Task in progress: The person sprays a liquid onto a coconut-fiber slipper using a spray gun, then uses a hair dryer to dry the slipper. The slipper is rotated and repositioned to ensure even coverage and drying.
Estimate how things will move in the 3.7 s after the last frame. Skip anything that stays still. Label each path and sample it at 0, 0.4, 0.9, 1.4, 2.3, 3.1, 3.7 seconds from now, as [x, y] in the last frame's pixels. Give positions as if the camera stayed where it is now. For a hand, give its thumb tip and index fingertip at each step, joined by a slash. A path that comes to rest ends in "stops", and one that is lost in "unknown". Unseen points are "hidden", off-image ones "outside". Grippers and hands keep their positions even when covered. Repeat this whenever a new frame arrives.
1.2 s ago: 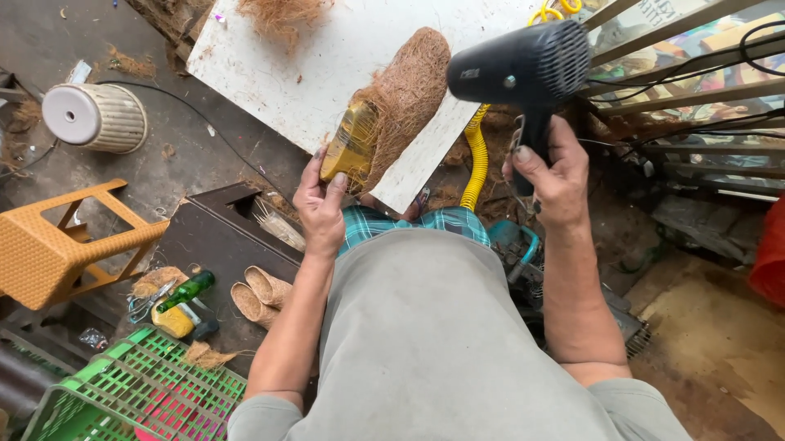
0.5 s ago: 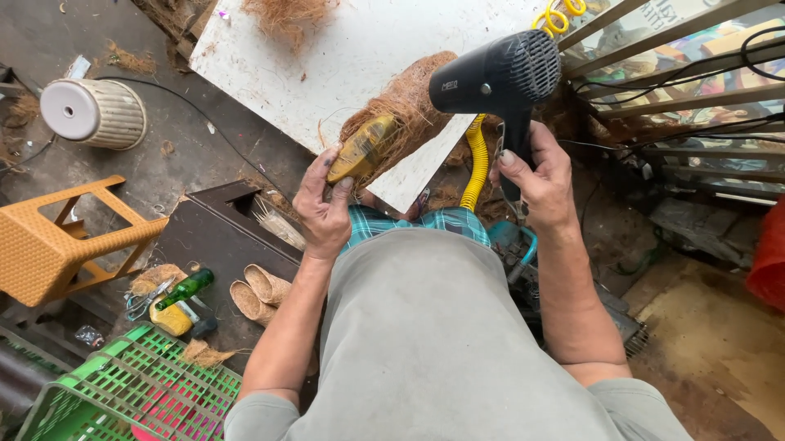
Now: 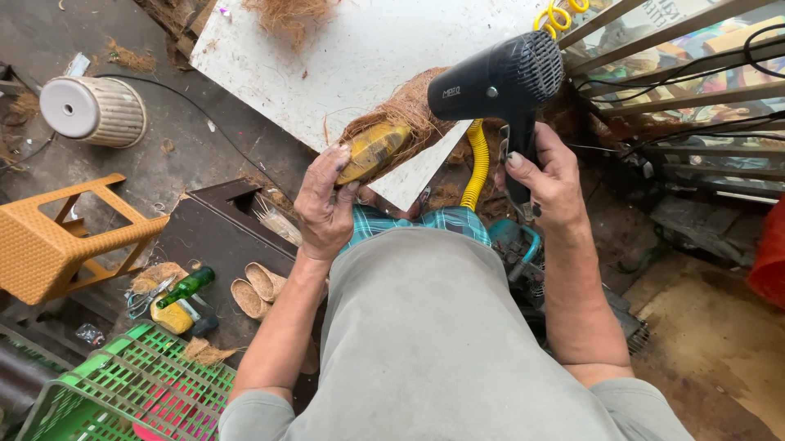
coconut-fiber slipper on yellow shoe last: [391, 127] [388, 144] [387, 162] [388, 164] [388, 181] [393, 182] [396, 148]
black hair dryer: [502, 86] [494, 92] [478, 108] [468, 112] [458, 116] [475, 118] [522, 96]
left hand: [355, 182]/[346, 159] [366, 189]/[372, 173] [352, 213]/[387, 195] [356, 214]/[390, 195] [373, 226]/[397, 213] [376, 229]/[399, 213] [353, 174]/[351, 154]
right hand: [507, 154]/[504, 141] [509, 157]/[503, 147] [500, 166]/[493, 155] [493, 171]/[482, 162] [490, 171]/[481, 161] [498, 167]/[491, 163] [510, 164]/[518, 138]

